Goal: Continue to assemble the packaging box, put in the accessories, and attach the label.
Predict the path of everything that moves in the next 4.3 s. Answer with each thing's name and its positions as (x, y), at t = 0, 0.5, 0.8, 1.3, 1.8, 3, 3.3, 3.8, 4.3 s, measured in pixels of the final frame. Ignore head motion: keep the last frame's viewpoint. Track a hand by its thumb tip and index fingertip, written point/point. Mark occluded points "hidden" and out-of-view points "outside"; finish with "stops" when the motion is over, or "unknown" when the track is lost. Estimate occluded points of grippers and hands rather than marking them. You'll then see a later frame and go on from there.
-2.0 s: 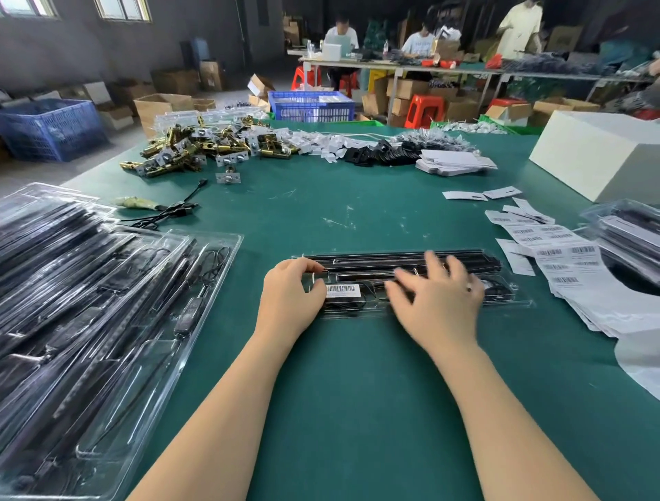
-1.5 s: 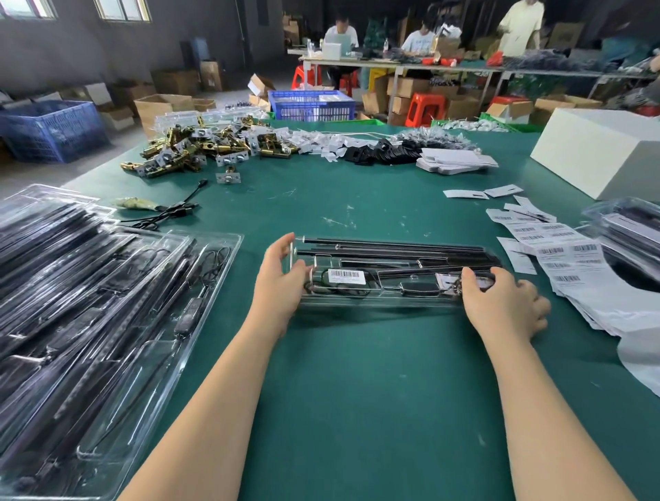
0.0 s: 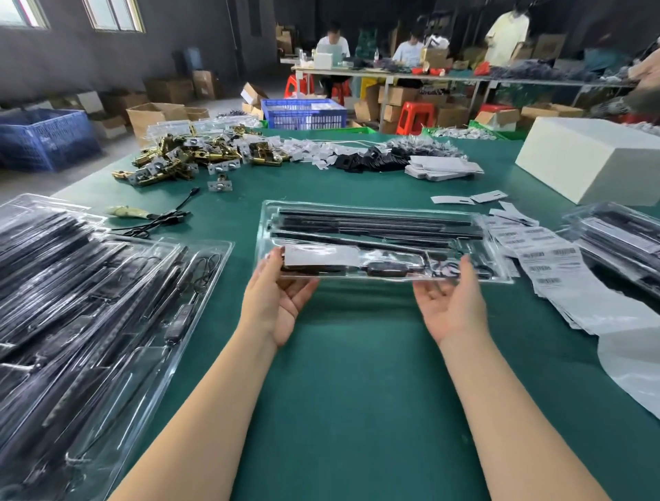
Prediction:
clear blister pack with black lamp parts and barcode: (379, 243) (353, 246) (376, 236) hidden hidden (618, 230) stops
clear blister pack with black lamp parts: hidden hidden hidden hidden hidden (366, 278) (365, 267) (366, 260) (369, 263)
small white printed card: (493, 244) (493, 244) (493, 244) (493, 244) (493, 244) (470, 231) (467, 229) (474, 251) (415, 276)
left hand: (285, 251)/(288, 253) (231, 247)/(252, 251) (238, 239)/(265, 247) unknown
right hand: (453, 254)/(440, 265) (454, 266)/(441, 272) (479, 256)/(470, 254) unknown

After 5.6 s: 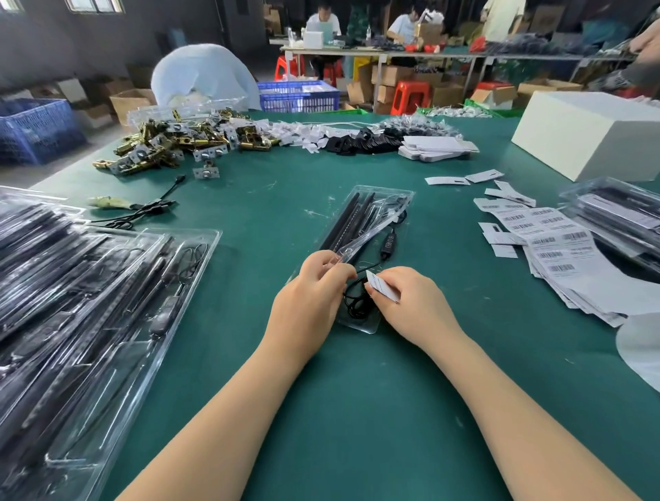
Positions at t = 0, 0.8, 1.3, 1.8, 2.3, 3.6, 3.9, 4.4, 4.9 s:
small white printed card: (383, 286) (382, 283) (383, 283) (377, 281) (390, 278) (385, 269) (369, 253) (369, 257) (374, 256)
left hand: (336, 290)/(349, 280) (334, 296)/(339, 264) (338, 294)/(334, 261) (349, 301)/(337, 258) (356, 304)/(338, 260) (361, 310)/(361, 277) (362, 311)/(371, 272) (346, 288)/(358, 301) (357, 276)/(368, 257)
right hand: (370, 286)/(378, 297) (373, 286)/(387, 299) (367, 284)/(391, 299) (364, 283)/(362, 277) (364, 291)/(375, 283) (389, 258)/(377, 253) (388, 231)/(371, 240) (376, 246)/(374, 247) (399, 254)/(402, 249)

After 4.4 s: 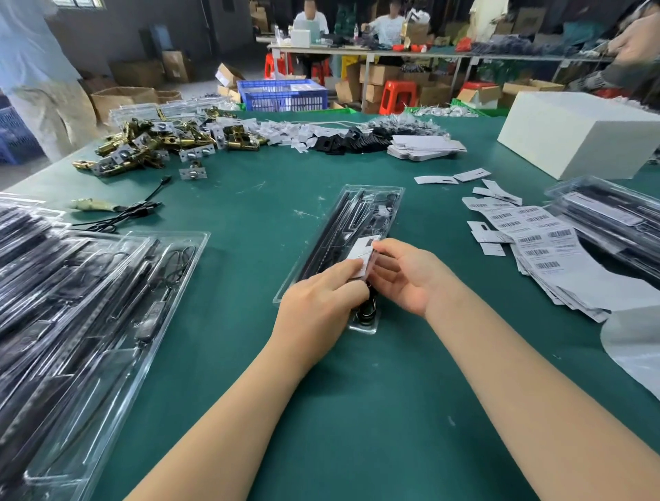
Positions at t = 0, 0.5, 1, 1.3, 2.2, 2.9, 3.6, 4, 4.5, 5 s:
small white printed card: (360, 258) (365, 257) hidden hidden (363, 271) (367, 268) (369, 267) (372, 278) (373, 281) (376, 285)
left hand: (337, 290)/(349, 303) (349, 278)/(359, 259) (346, 277)/(355, 256) (349, 283)/(361, 265) (353, 298)/(371, 289) (358, 299)/(371, 292) (358, 301)/(376, 291) (392, 325)/(380, 290) (382, 337)/(362, 294) (378, 325)/(363, 298)
right hand: (367, 247)/(364, 248) (390, 255)/(392, 250) (355, 302)/(373, 267) (352, 304)/(371, 271) (381, 258)/(380, 252) (371, 270)/(375, 256) (374, 267)/(378, 259) (382, 276)/(395, 250) stops

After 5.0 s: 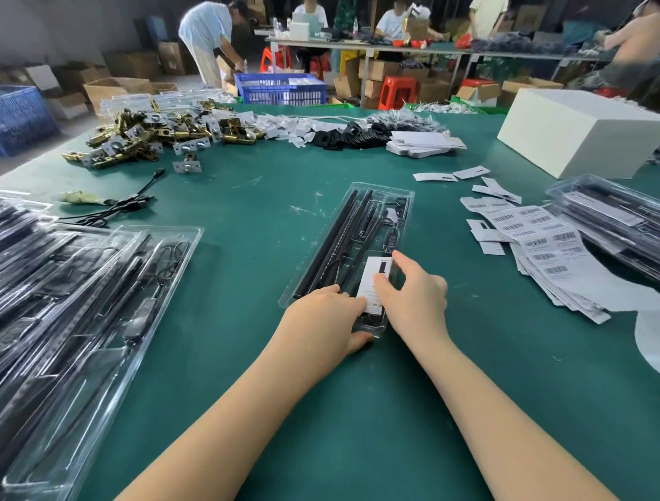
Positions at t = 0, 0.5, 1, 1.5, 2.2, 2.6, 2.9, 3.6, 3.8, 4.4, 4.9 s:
small white printed card: (374, 283) (373, 284) (373, 284) (374, 281) (372, 278) (367, 276) stops
left hand: (375, 325)/(361, 296) (375, 326)/(360, 299) (376, 319)/(361, 288) (371, 317)/(357, 292) (370, 311)/(353, 293) (383, 323)/(361, 293) (380, 311)/(365, 285) (380, 310)/(360, 287) (380, 310)/(359, 291) stops
right hand: (380, 273)/(395, 248) (390, 288)/(398, 253) (370, 334)/(391, 262) (369, 313)/(390, 258) (381, 301)/(389, 270) (375, 292)/(387, 267) (371, 284)/(390, 268) (381, 279)/(386, 269) (383, 275)/(386, 272) (375, 279)/(385, 285) (382, 291)/(378, 284)

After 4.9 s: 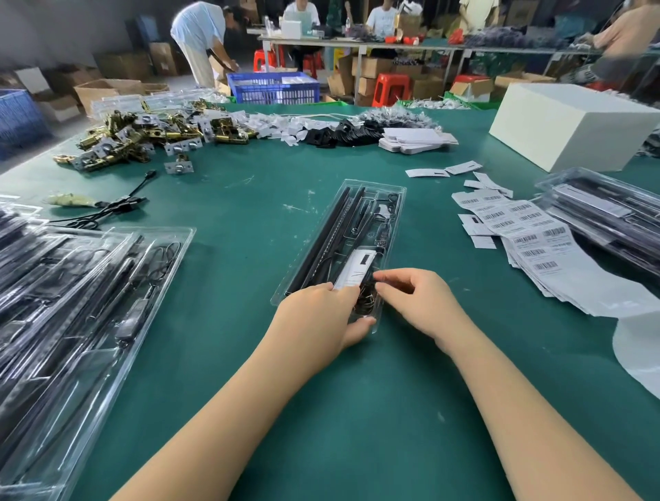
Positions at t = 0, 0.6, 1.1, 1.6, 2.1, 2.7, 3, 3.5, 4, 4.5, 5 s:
left hand: (375, 309)/(355, 287) (376, 318)/(355, 293) (380, 307)/(347, 303) (364, 316)/(341, 318) (367, 307)/(342, 310) (372, 315)/(345, 317) (382, 302)/(350, 295) (347, 311)/(340, 315) (348, 307)/(341, 313) (346, 321)/(340, 319) (389, 318)/(363, 273)
right hand: (374, 286)/(370, 280) (377, 273)/(387, 261) (382, 269)/(381, 274) (372, 253)/(368, 268) (359, 263)/(361, 273) (361, 261)/(366, 267) (363, 260)/(366, 268) (374, 263)/(358, 271) (375, 293)/(372, 267) (367, 286)/(368, 270) (375, 270)/(380, 252)

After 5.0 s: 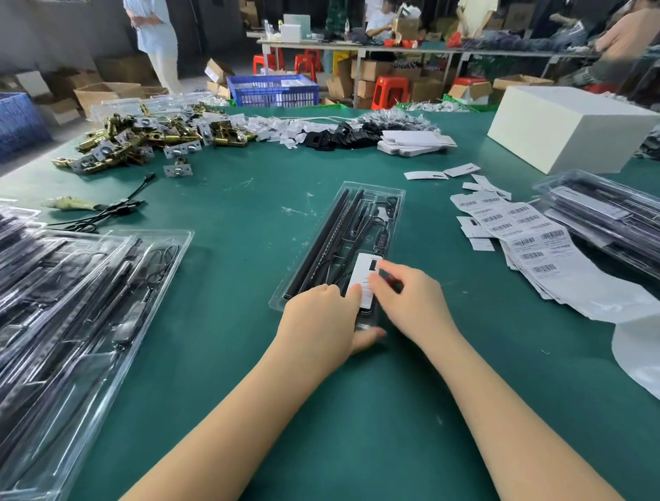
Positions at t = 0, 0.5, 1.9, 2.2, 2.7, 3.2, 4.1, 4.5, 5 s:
clear blister pack with black lamp parts: (343, 250) (344, 252) (376, 230) (380, 222) (397, 243) (401, 238) (369, 224) (356, 221) (344, 202)
small white printed card: (363, 279) (367, 282) (390, 263) (377, 264) (373, 287) (374, 287) (372, 264) (369, 259) (360, 252)
left hand: (387, 321)/(362, 276) (375, 318)/(390, 286) (319, 254)/(343, 263) (346, 286)/(346, 280) (336, 297)/(335, 271) (335, 296)/(334, 266) (345, 289)/(334, 269) (339, 293)/(331, 276) (331, 286)/(320, 267)
right hand: (374, 273)/(379, 255) (371, 279)/(398, 249) (393, 255)/(377, 259) (381, 256)/(375, 272) (423, 250)/(423, 251) (422, 247)/(424, 247) (365, 263)/(364, 265) (366, 255)/(363, 263) (361, 270)/(373, 239)

